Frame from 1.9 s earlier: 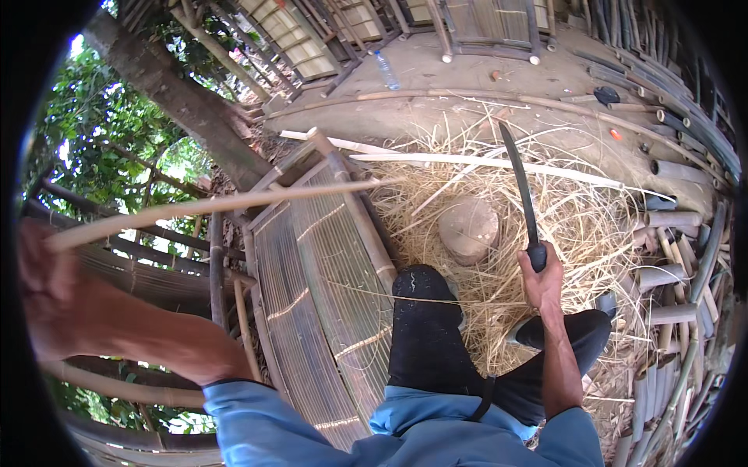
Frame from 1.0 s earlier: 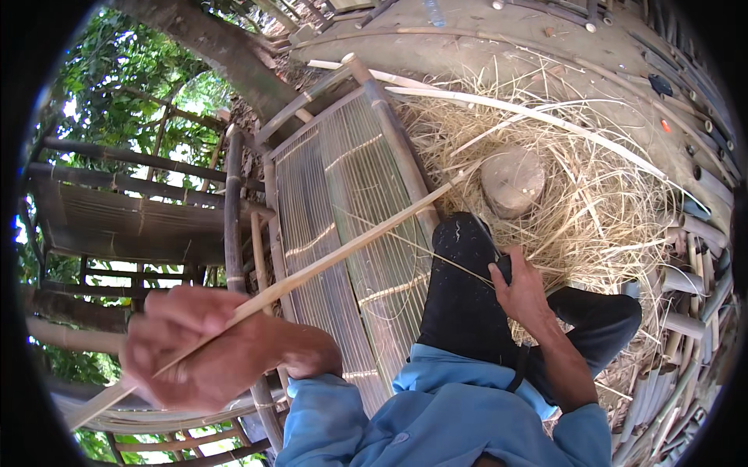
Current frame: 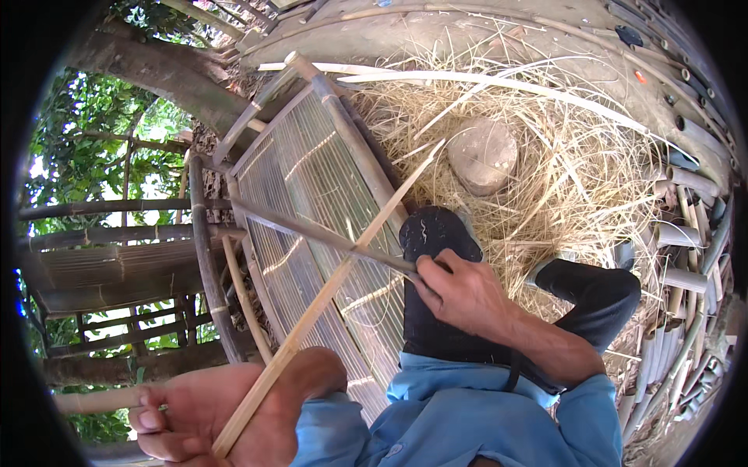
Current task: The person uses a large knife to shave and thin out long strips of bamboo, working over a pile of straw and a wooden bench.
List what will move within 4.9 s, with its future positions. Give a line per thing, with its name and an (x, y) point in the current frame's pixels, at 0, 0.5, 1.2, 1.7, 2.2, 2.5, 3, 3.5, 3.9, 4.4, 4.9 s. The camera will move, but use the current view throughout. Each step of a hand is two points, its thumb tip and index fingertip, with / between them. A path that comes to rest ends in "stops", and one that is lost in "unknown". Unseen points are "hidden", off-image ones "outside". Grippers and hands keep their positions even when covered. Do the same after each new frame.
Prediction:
large knife with black handle: (339, 243) (431, 174) (430, 198) (431, 186) (303, 270) (381, 233) (403, 202) (430, 209) (389, 263) (388, 213) (452, 169)
thin narrow bamboo strip: (321, 301) (324, 265) (353, 266) (288, 276) (308, 292) (318, 274) (310, 231) (308, 278) (332, 308) (341, 250) (349, 175)
left hand: outside/(216, 463) outside/(178, 450) outside/(189, 459) (138, 452)/(163, 432) outside/(174, 425) (167, 450)/(187, 431) (120, 384)/(151, 384) outside/(212, 439) outside/(258, 460) (198, 457)/(223, 437) (231, 303)/(270, 250)
right hand: (420, 283)/(428, 272) (457, 212)/(464, 201) (456, 237)/(465, 229) (454, 230)/(464, 219) (404, 323)/(410, 306) (440, 278)/(440, 263) (435, 225)/(437, 212) (456, 252)/(469, 240) (425, 299)/(434, 286) (439, 249)/(447, 239) (457, 189)/(466, 179)

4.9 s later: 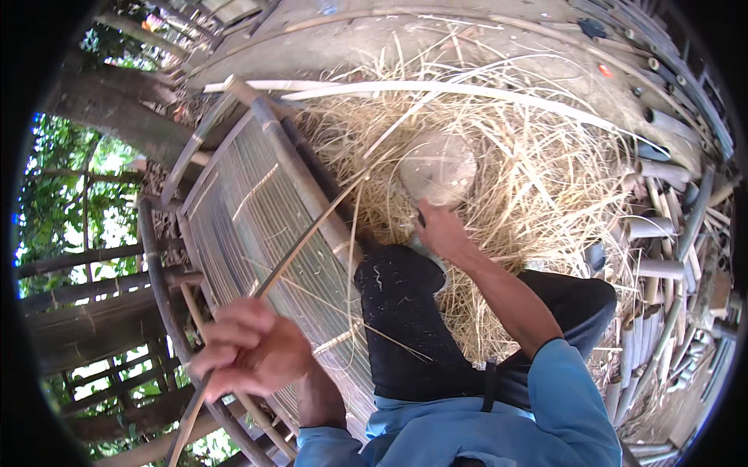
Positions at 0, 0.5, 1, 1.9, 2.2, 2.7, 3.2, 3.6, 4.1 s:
large knife with black handle: (409, 198) (420, 269) (363, 314) (397, 270) (396, 276) (462, 212) (461, 191) (378, 260) (424, 235)
thin narrow bamboo strip: (286, 259) (320, 305) (356, 348) (363, 326) (368, 321) (366, 290) (358, 286) (424, 321) (455, 325)
right hand: (416, 219)/(425, 207) (466, 329)/(480, 316) (429, 348)/(440, 332) (444, 310)/(451, 302) (451, 306)/(454, 296) (467, 238)/(471, 232) (480, 228)/(486, 219) (462, 313)/(481, 287) (456, 303)/(473, 291)

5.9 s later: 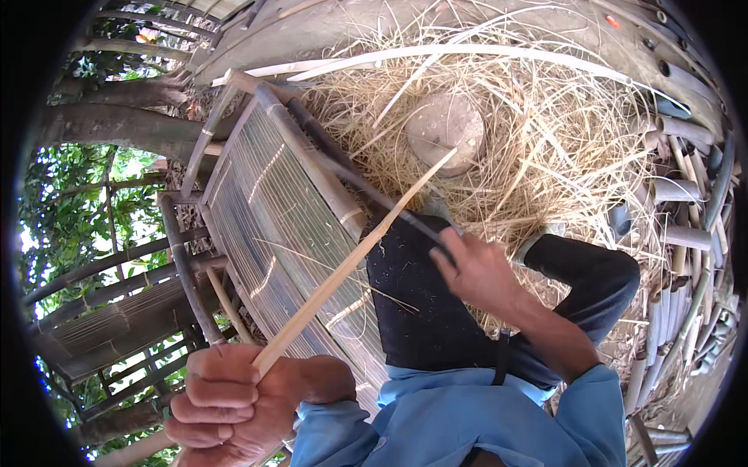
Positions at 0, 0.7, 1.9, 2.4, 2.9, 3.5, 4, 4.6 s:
large knife with black handle: (386, 202) (445, 184) (415, 197) (462, 172) (473, 159) (474, 119) (463, 123) (474, 123)
thin narrow bamboo strip: (327, 288) (357, 251) (364, 278) (377, 238) (393, 190) (411, 183) (423, 182) (424, 180)
left hand: (177, 462)/(223, 432) outside/(214, 444) outside/(252, 460) (172, 418)/(205, 410) (191, 291)/(231, 267) (223, 234)/(258, 218) (249, 201)/(276, 203) (240, 196)/(265, 214)
right hand: (440, 255)/(450, 243) (468, 210)/(471, 204) (449, 256)/(453, 243) (468, 193)/(472, 186) (484, 184)/(494, 178) (489, 152)/(497, 149) stops

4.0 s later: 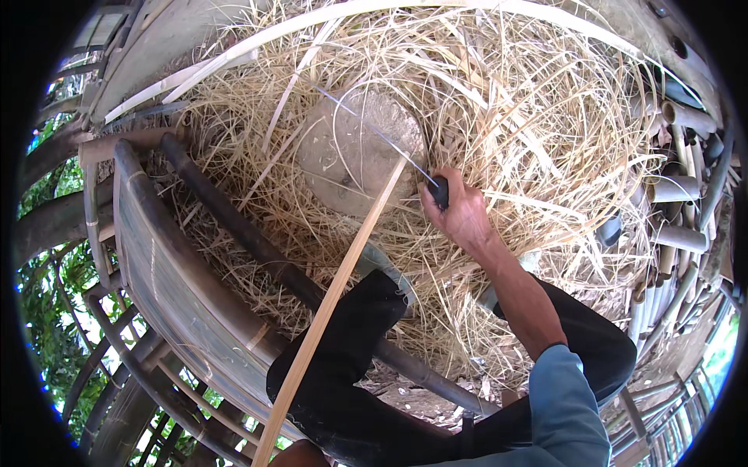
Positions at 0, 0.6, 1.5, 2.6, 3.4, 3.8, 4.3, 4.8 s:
large knife with black handle: (386, 139) (404, 137) (459, 304) (568, 310) (343, 365) (303, 361) (389, 296) (375, 127)
thin narrow bamboo strip: (327, 306) (328, 306) (179, 366) (201, 404) (207, 389) (195, 390) (314, 328) (339, 332)
right hand: (425, 187)/(440, 175) (430, 184)/(444, 176) (460, 372)/(486, 367) (533, 365)/(568, 343) (422, 399)/(442, 394) (385, 402)/(404, 394) (449, 360)/(490, 318) (432, 216)/(472, 172)

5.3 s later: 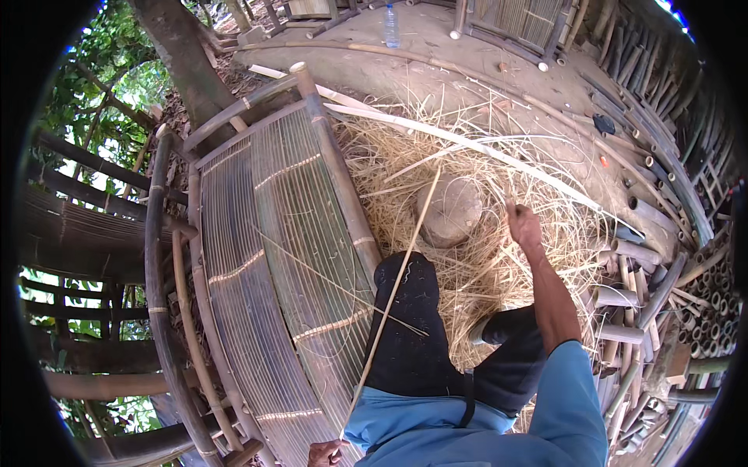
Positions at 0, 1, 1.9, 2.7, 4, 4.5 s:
large knife with black handle: (510, 190) (438, 210) (486, 221) (376, 277) (577, 199) (535, 173)
thin narrow bamboo strip: (390, 300) (381, 306) (219, 316) (241, 367) (218, 351) (237, 387)
left hand: (339, 444)/(344, 446) (336, 450)/(343, 450) (229, 342)/(215, 340) (295, 426)/(294, 428) (286, 436)/(288, 439) (266, 437)/(250, 444)
right hand: (498, 209)/(504, 212) (473, 215)/(484, 215) (497, 234)/(502, 248) (413, 297)/(420, 285) (563, 211)/(560, 216) (528, 190)/(533, 206)

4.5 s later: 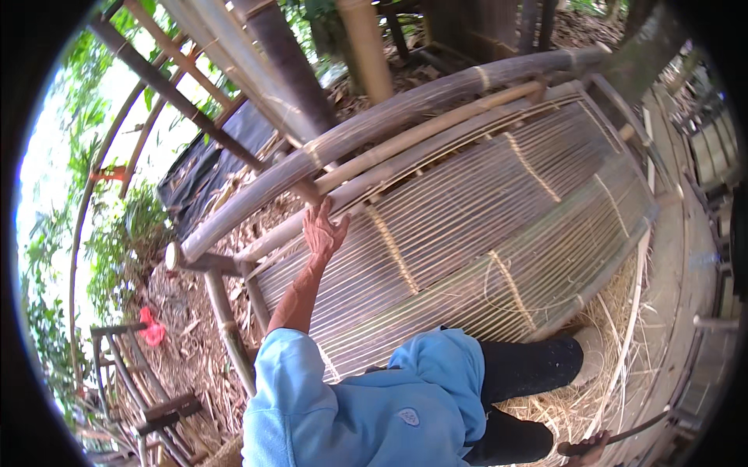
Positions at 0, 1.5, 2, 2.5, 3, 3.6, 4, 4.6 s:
large knife with black handle: (619, 437) (642, 349) (616, 380) (578, 419) (583, 412) (620, 370) (609, 370) (612, 378)
thin narrow bamboo strip: (403, 179) (399, 182) (437, 155) hidden hidden hidden hidden hidden
long wide bamboo slat: (633, 309) (633, 309) (633, 309) (633, 309) (633, 309) (633, 309) (633, 309) (649, 337)
left hand: (349, 219)/(331, 198) (333, 228)/(318, 217) (355, 233)/(334, 216) outside (611, 358)/(618, 358) (583, 318)/(586, 314) (587, 311)/(589, 308) (617, 331)/(614, 321)
right hand: (608, 434)/(596, 440) (622, 360)/(618, 362) (597, 388)/(592, 393) (564, 419)/(565, 419) (564, 417)/(566, 421) (601, 388)/(609, 388) (597, 389)/(608, 389) (600, 401)/(606, 402)

